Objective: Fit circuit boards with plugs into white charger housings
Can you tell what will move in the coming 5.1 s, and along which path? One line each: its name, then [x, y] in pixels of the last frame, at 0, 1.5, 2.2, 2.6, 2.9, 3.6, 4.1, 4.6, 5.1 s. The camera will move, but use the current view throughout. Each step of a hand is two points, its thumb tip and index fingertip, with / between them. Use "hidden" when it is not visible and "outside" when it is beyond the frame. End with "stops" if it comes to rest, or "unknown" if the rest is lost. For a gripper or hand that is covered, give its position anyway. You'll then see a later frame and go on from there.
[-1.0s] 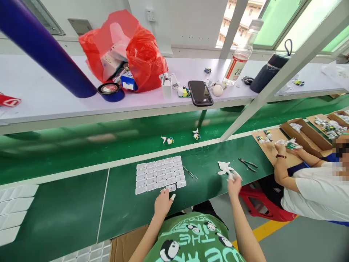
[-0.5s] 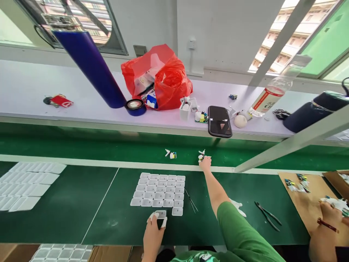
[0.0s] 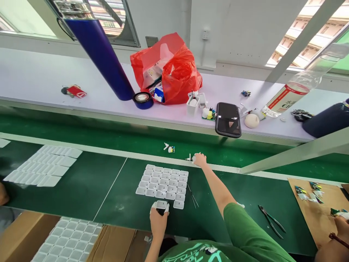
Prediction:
white charger housing: [161, 206] [194, 254] [185, 257] [181, 261] outside [203, 222] [203, 213] [207, 214] [207, 214]
circuit board with white plug: [193, 158] outside outside outside outside [210, 234] [209, 221] [204, 212] [203, 212]
left hand: [164, 207]/[158, 203] [191, 258]/[205, 231] outside/[195, 233] outside/[191, 237] outside/[188, 240] [200, 231]/[203, 217] [204, 218]/[202, 211] [202, 214]/[199, 209] [201, 214]/[199, 209]
right hand: [193, 160]/[195, 156] outside/[219, 246] outside/[207, 239] outside/[205, 240] outside/[204, 248] [204, 230]/[206, 223] [204, 218]/[206, 214] [202, 220]/[204, 212] [202, 219]/[204, 211]

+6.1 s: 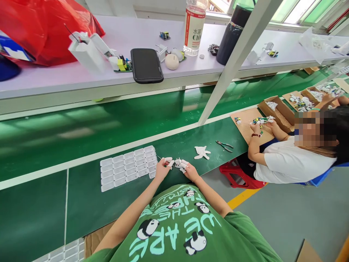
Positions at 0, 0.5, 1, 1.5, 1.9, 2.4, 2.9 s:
white charger housing: [184, 165] [190, 144] [186, 153] stops
circuit board with white plug: [178, 163] [194, 137] [183, 147] stops
left hand: [172, 161]/[171, 160] [154, 175]/[153, 176] [147, 182]/[147, 182] [151, 180]/[151, 181] [151, 179]/[151, 180] [153, 179]/[153, 179] [152, 176]/[153, 177]
right hand: [180, 170]/[179, 165] [187, 150]/[188, 146] [186, 155]/[188, 151] [184, 156]/[185, 152] [185, 158]/[187, 154] [185, 159]/[186, 155] [186, 156]/[187, 152]

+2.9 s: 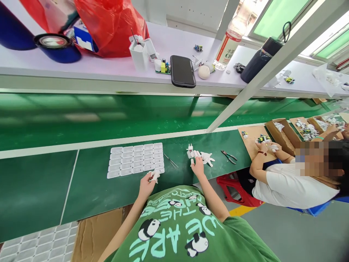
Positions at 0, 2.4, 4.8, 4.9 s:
white charger housing: [191, 154] [172, 123] [139, 146] [139, 146]
circuit board with white plug: [190, 148] [171, 119] [135, 139] [135, 139]
left hand: [158, 173]/[157, 174] [140, 200]/[142, 200] [193, 195]/[190, 187] [191, 194]/[187, 187]
right hand: [190, 160]/[192, 156] [173, 131]/[175, 128] [220, 243]/[217, 228] [218, 243]/[214, 228]

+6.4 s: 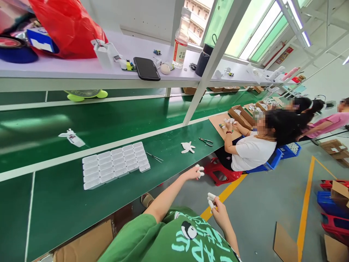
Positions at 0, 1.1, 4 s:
left hand: [199, 175]/[198, 172] [173, 182]/[170, 177] [115, 203]/[107, 202]
right hand: [210, 202]/[207, 195] [214, 213]/[210, 206] [174, 164]/[173, 159]

